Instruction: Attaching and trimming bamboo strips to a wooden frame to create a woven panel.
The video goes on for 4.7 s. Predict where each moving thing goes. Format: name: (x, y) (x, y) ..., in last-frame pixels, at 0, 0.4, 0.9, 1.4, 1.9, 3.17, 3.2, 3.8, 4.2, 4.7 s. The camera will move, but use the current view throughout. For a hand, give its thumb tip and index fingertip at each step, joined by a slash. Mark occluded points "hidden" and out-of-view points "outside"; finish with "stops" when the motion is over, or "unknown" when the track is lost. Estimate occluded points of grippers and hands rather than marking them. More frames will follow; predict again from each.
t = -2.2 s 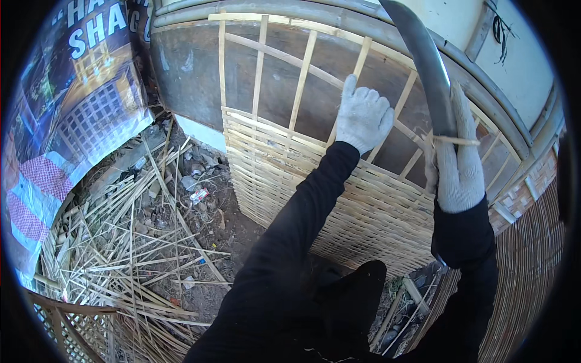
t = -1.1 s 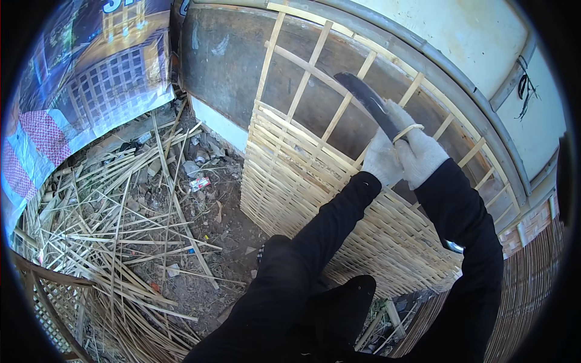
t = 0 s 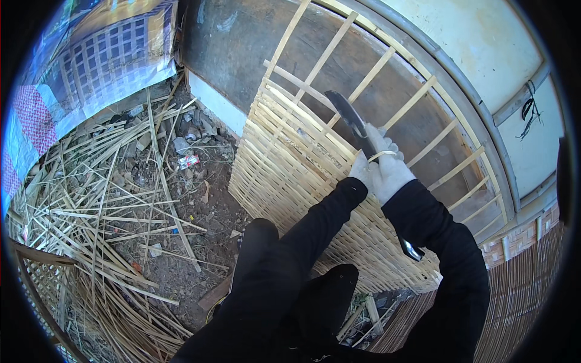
machete with metal handle: (370, 152) (372, 149) hidden hidden hidden (454, 287) (454, 285) (438, 293) (433, 289) (423, 286)
pale greyish bamboo strip: (379, 163) (378, 166) (405, 168) (409, 169) (409, 173) (397, 173) (397, 173) (391, 174) (388, 177) (387, 178)
left hand: (375, 146)/(393, 134) (378, 150)/(392, 139) (406, 167)/(399, 167) (408, 168)/(405, 165) (406, 167)/(404, 166) (393, 165)/(389, 165) (392, 165)/(388, 164) (386, 165)/(384, 165) (384, 165)/(380, 167) (383, 167)/(379, 168)
right hand: (380, 150)/(380, 119) (376, 162)/(372, 128) (302, 5)/(290, 2) (296, 18)/(282, 31) (307, 18)/(293, 30) (467, 281)/(460, 287) (457, 285)/(452, 291) (431, 295)/(425, 303) (425, 289)/(421, 298) (413, 287)/(409, 298)

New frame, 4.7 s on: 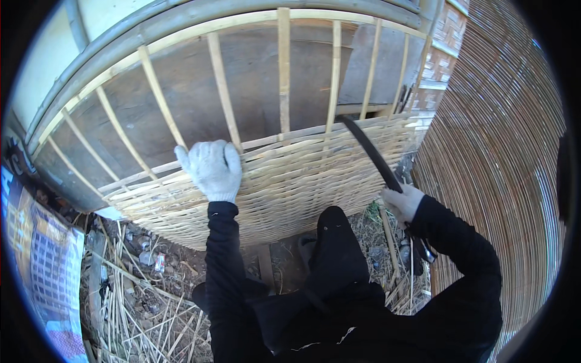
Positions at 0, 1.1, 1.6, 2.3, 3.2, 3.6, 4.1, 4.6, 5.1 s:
machete with metal handle: (392, 183) (268, 173) (230, 186) (163, 210) (216, 181) (213, 202) (223, 210) (321, 190) (374, 184)
pale greyish bamboo strip: (242, 146) (230, 157) (241, 149) (226, 163) (244, 146) (227, 158) (232, 152) (239, 150) (248, 146)
left hand: (227, 145)/(227, 149) (238, 142)/(233, 147) (248, 139)/(243, 141) (237, 142)/(233, 139) (240, 134)/(240, 134) (237, 141)/(233, 147) (232, 144)/(228, 149) (230, 148)/(227, 149) (226, 149)/(224, 148)
right hand: (383, 194)/(390, 206) (254, 206)/(256, 211) (229, 202)/(237, 212) (160, 216)/(170, 219) (204, 191)/(209, 197) (205, 218)/(209, 223) (224, 233)/(223, 233) (311, 198)/(307, 204) (369, 190)/(359, 193)

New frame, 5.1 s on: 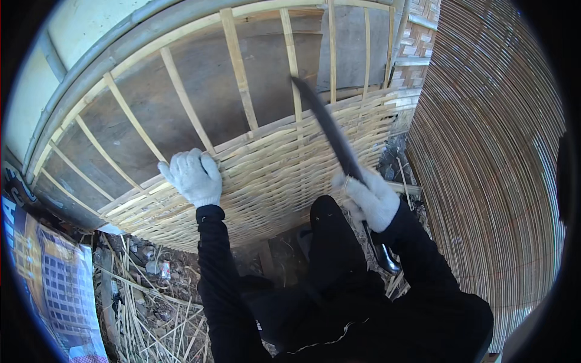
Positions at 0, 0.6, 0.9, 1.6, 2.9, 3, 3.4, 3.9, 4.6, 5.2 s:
machete with metal handle: (352, 172) (401, 154) (410, 149) (344, 251) (349, 258) (347, 257) (345, 262) (343, 272) (336, 270) (337, 265)
yellowish bamboo strip: (164, 42) (164, 42) (164, 42) (164, 42) (160, 49) (160, 50) (166, 56) (174, 54) (173, 70) (186, 86)
left hand: (203, 154)/(201, 153) (202, 158)/(201, 158) (199, 158)/(199, 157) (202, 159)/(195, 149) (146, 48)/(142, 58) (145, 49)/(142, 60) (152, 61)/(143, 51) (243, 35)/(209, 21) (246, 47)/(218, 50) (258, 64)/(229, 71)
right hand: (346, 180)/(338, 183) (390, 159)/(390, 168) (401, 150)/(400, 164) (336, 258)/(336, 264) (344, 267)/(335, 271) (343, 267)/(334, 272) (340, 274)/(331, 276) (339, 279)/(330, 281) (334, 281)/(322, 283) (336, 278)/(324, 280)

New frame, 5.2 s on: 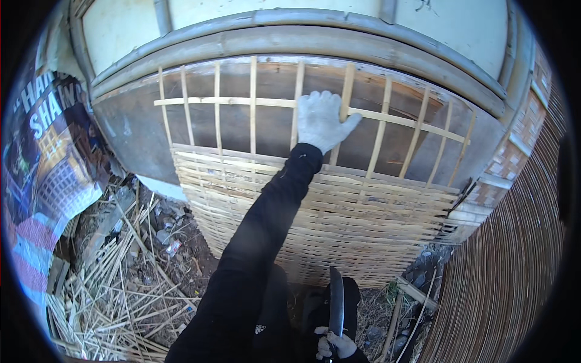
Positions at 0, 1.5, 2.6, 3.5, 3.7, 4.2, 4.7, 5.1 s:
machete with metal handle: (337, 322) (393, 148) (157, 28) (247, 35) (253, 103) (261, 124) (316, 101) (351, 136)
yellowish bamboo strip: (298, 104) (307, 107) (307, 107) (307, 107) (307, 113) (306, 126) (309, 120) (310, 128)
left hand: (359, 116)/(335, 111) (240, 142)/(225, 136) (249, 136)/(241, 135) (242, 140)/(236, 140) (239, 142)/(234, 143) (234, 144)/(227, 144) (231, 147)/(224, 140) (230, 149)/(216, 137)
right hand: (329, 333)/(317, 330) (384, 163)/(382, 158) (156, 64)/(153, 66) (232, 39)/(245, 42) (245, 112)/(254, 117) (251, 128)/(261, 132) (311, 107)/(306, 115) (340, 144)/(344, 153)

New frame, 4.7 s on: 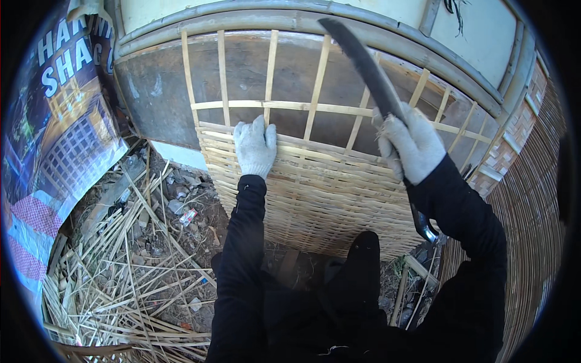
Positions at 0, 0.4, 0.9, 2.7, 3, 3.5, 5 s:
machete with metal handle: (394, 113) (410, 146) (422, 150) (435, 204) (427, 216) (450, 184) (367, 175)
yellowish bamboo strip: (361, 112) (356, 116) (355, 123) (333, 137) (336, 135) (334, 141) (361, 141)
left hand: (271, 126)/(262, 117) (269, 128)/(254, 114) (273, 119)/(254, 98) (253, 116)/(240, 107) (254, 115)/(243, 106) (251, 117)/(241, 109) (265, 122)/(261, 109)
right hand: (390, 120)/(380, 123) (401, 153)/(400, 160) (416, 156)/(412, 167) (423, 216)/(427, 226) (423, 212)/(422, 222) (435, 190)/(435, 204) (361, 181)/(367, 194)

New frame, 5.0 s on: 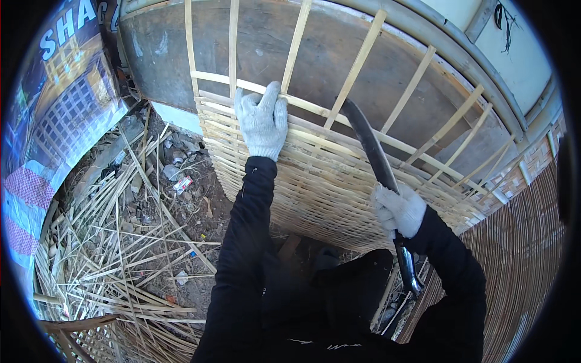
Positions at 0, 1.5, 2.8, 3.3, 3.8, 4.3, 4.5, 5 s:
machete with metal handle: (387, 181) (352, 188) (383, 193) (453, 183) (413, 205) (457, 215) (508, 208) (465, 223)
yellowish bamboo strip: (381, 137) (374, 141) (368, 145) (365, 143) (361, 143) (359, 144) (353, 143) (344, 142)
left hand: (279, 98)/(277, 83) (272, 111)/(269, 100) (272, 114)/(264, 102) (271, 113)/(264, 103) (271, 111)/(264, 101) (270, 112)/(263, 100) (267, 111)/(260, 98) (261, 110)/(254, 95)
right hand: (378, 187)/(382, 203) (341, 192)/(343, 210) (370, 196)/(371, 212) (445, 190)/(416, 201) (409, 208)/(400, 221) (460, 222)/(449, 210) (500, 218)/(499, 206) (465, 225)/(464, 224)

